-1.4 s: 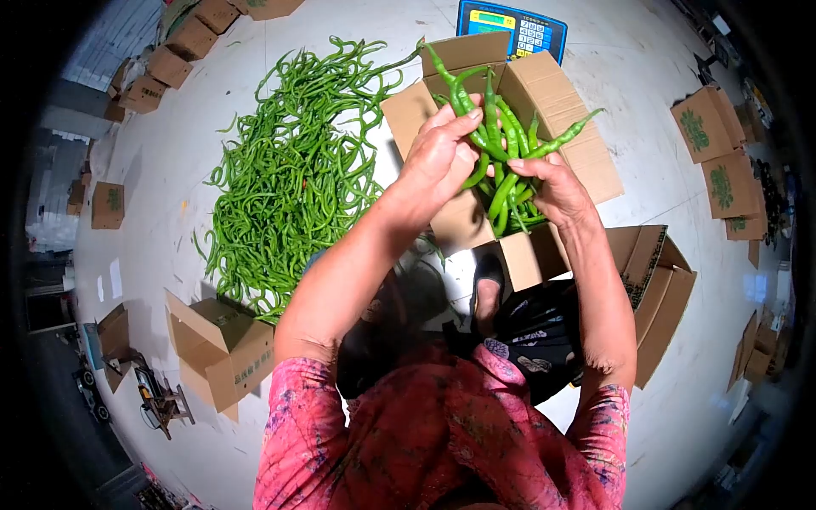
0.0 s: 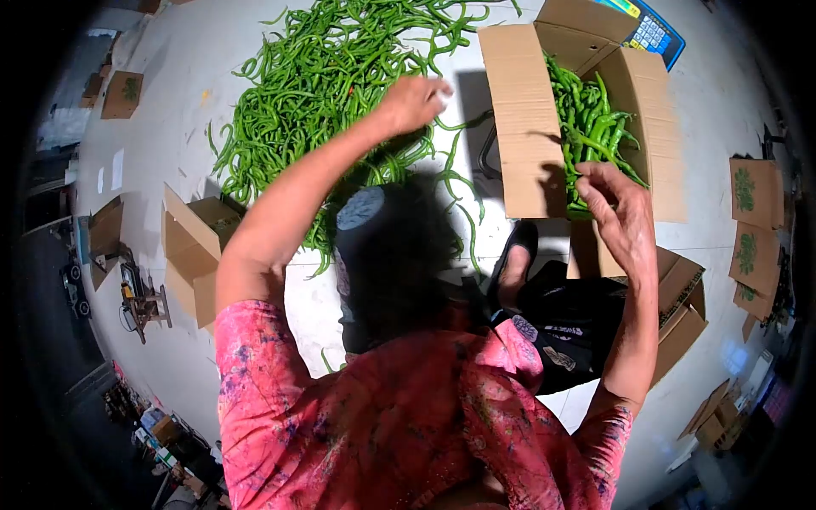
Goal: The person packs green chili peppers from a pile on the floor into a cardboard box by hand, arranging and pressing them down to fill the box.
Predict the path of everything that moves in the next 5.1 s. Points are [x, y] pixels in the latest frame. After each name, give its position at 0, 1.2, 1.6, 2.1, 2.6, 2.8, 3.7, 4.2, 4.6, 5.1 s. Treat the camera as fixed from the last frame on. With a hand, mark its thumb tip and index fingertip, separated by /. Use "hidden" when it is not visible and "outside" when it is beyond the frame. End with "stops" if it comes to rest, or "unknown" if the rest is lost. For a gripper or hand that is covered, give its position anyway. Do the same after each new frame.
few loose green chili peppers: [459, 198] [462, 221] [465, 228] [466, 228] [446, 186] [453, 136] [453, 100] hidden hidden hidden
bunch of green chili peppers: hidden hidden hidden hidden hidden hidden hidden [389, 83] [380, 68] [307, 53]
left hand: [443, 106]/[449, 96] [454, 224]/[451, 222] [459, 234]/[460, 229] [462, 226]/[461, 221] [434, 186]/[440, 177] [441, 148]/[442, 139] [445, 111]/[444, 109] [403, 96]/[390, 76] [377, 85]/[370, 69] [309, 37]/[315, 31]
right hand: [587, 186]/[587, 170] [542, 234]/[539, 203] [542, 232]/[538, 198] [537, 225]/[533, 192] [534, 222]/[529, 189] [531, 222]/[523, 187] [524, 215]/[518, 183] [522, 213]/[515, 181] [531, 216]/[522, 181] [544, 224]/[541, 189]

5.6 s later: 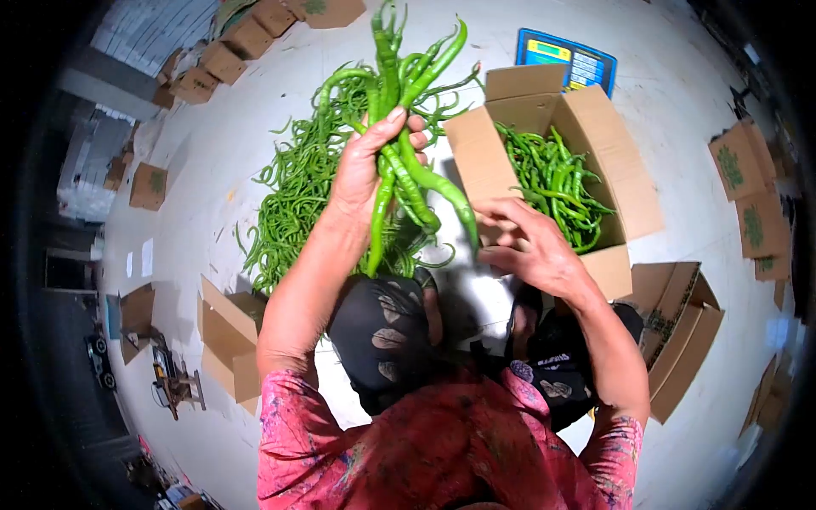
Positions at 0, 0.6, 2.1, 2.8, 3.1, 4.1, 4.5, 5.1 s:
bunch of green chili peppers: [393, 134] [443, 128] [531, 170] [542, 172] [546, 171] [539, 172] [555, 183] [571, 174]
left hand: [394, 113]/[410, 115] [431, 107]/[440, 106] [532, 173]/[535, 163] [530, 165]/[532, 157] [532, 161]/[544, 151] [511, 145]/[519, 141] [545, 178]/[554, 166] [566, 221]/[564, 186]
right hand: [483, 256]/[482, 212] [548, 261]/[528, 254] [618, 164]/[609, 159] [569, 176]/[562, 183] [536, 199]/[532, 179] [568, 184]/[563, 176] [557, 178]/[556, 166] [555, 182]/[557, 162]

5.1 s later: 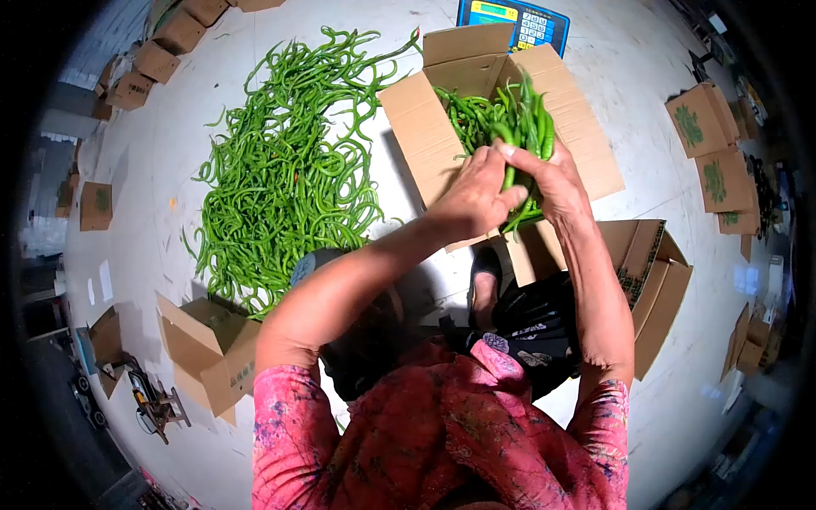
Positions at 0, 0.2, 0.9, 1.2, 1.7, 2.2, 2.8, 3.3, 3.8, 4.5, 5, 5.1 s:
bunch of green chili peppers: [525, 140] [553, 132] [500, 156] [530, 165] [558, 154] [520, 162] [512, 160] [433, 163] [433, 163] [433, 163] hidden hidden
bunch of green chili peppers: hidden hidden hidden hidden hidden hidden hidden hidden [322, 251] [317, 249] [258, 237] [252, 225]
left hand: [522, 191]/[517, 152] [513, 167]/[508, 143] [353, 81]/[370, 72] [309, 118]/[321, 109] [298, 272]/[303, 266] [335, 332]/[338, 326] [299, 267]/[286, 260] [316, 257]/[303, 250] [334, 257]/[305, 245] [325, 258]/[308, 248] [254, 237]/[239, 224] [247, 229]/[230, 218]
right hand: [507, 150]/[508, 127] [537, 128]/[538, 104] [508, 190]/[493, 179] [533, 168]/[529, 163] [564, 107]/[563, 113] [539, 175]/[535, 139] [535, 164]/[541, 143] [454, 214]/[462, 196] [442, 219]/[442, 202] [440, 228]/[440, 207] [447, 233]/[440, 210] [450, 235]/[443, 211]

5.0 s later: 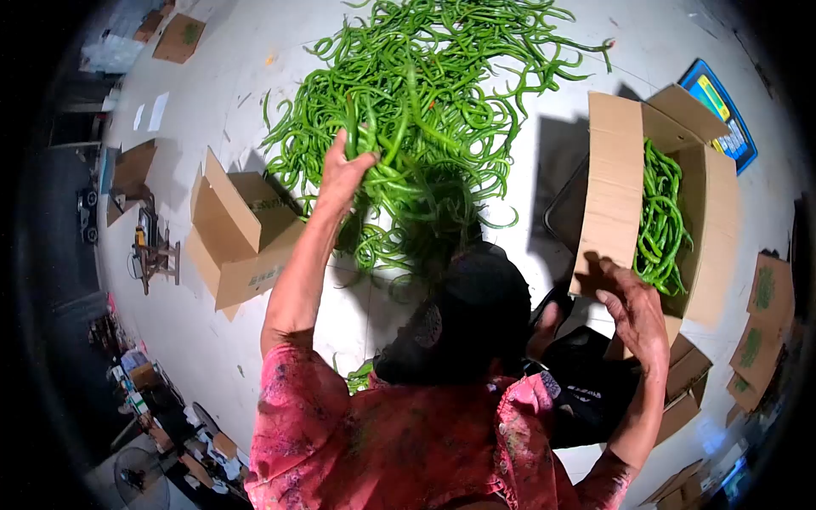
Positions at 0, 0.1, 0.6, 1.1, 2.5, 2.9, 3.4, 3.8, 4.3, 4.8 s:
bunch of green chili peppers: [383, 156] [380, 137] [371, 103] [508, 104] [677, 222] [670, 202] [690, 219] [687, 238] [684, 224] [682, 216]
left hand: [381, 155]/[362, 127] [376, 141]/[353, 115] [352, 75]/[359, 66] [539, 42]/[574, 24] [688, 185]/[687, 185] [687, 161]/[689, 167] [701, 182]/[704, 183] [705, 214]/[704, 201] [700, 213]/[703, 202] [703, 211]/[704, 188]
right hand: [607, 294]/[611, 265] [608, 298]/[613, 269] [628, 312]/[635, 284] [661, 312]/[660, 286] [739, 263]/[729, 251] [747, 262]/[739, 245] [698, 277]/[709, 235] [718, 271]/[718, 242] [719, 267]/[709, 250] [719, 272]/[709, 258]

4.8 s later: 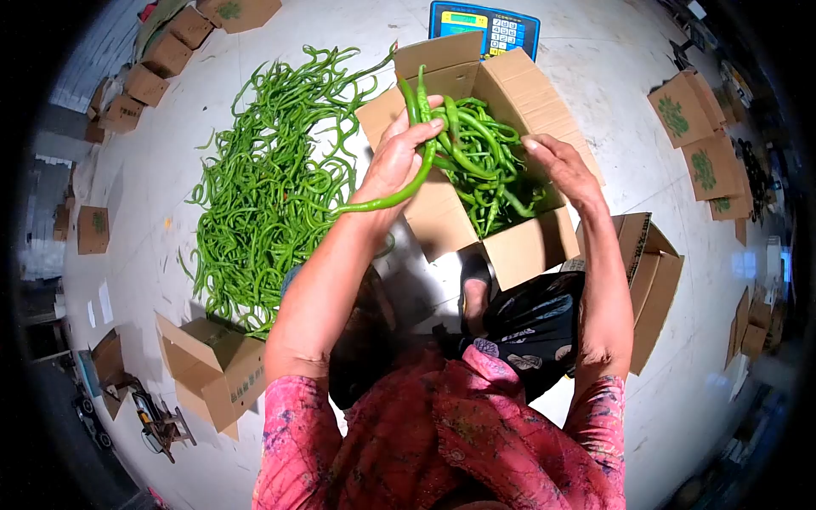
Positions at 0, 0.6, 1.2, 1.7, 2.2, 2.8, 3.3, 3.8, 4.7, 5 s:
bunch of green chili peppers: [436, 140] [475, 147] [443, 139] [470, 156] [505, 154] [482, 149] stops
left hand: [438, 121]/[443, 102] [483, 140]/[491, 126] [450, 114]/[453, 109] [483, 132]/[491, 129] [451, 101]/[454, 104] [383, 105]/[391, 100] [285, 279]/[284, 275] [297, 256]/[292, 239] [348, 270]/[318, 251] [343, 271]/[320, 250]
right hand: [527, 142]/[522, 141] [516, 135]/[506, 129] [528, 139]/[533, 127] [479, 165]/[467, 158] [542, 131]/[534, 126] [485, 161]/[498, 136] [494, 132]/[502, 115] [447, 218]/[450, 201] [427, 238]/[430, 223] [428, 238]/[424, 222]

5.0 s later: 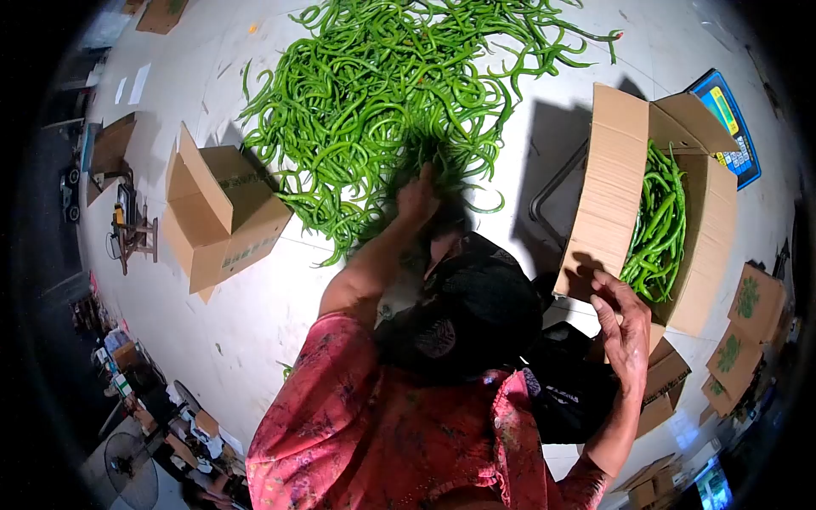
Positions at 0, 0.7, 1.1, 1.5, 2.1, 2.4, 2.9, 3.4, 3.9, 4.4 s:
bunch of green chili peppers: [426, 172] [397, 136] [716, 256] [734, 302] [713, 295] [711, 313] [689, 306] [693, 263] [707, 250] [702, 303]
left hand: [435, 202]/[425, 163] [388, 162]/[390, 113] [692, 321]/[717, 235] [718, 347]/[735, 291] [691, 330]/[714, 291] [684, 337]/[716, 296] [681, 339]/[697, 295] [698, 287]/[706, 251] [723, 265]/[730, 228] [713, 321]/[725, 285]
right hand: [599, 300]/[603, 277] [618, 317]/[623, 290] [701, 352]/[703, 283] [747, 320]/[739, 299] [716, 283]/[709, 262] [750, 329]/[739, 292] [743, 305]/[735, 293] [753, 341]/[752, 327] [712, 288]/[713, 273] [726, 292]/[719, 272]

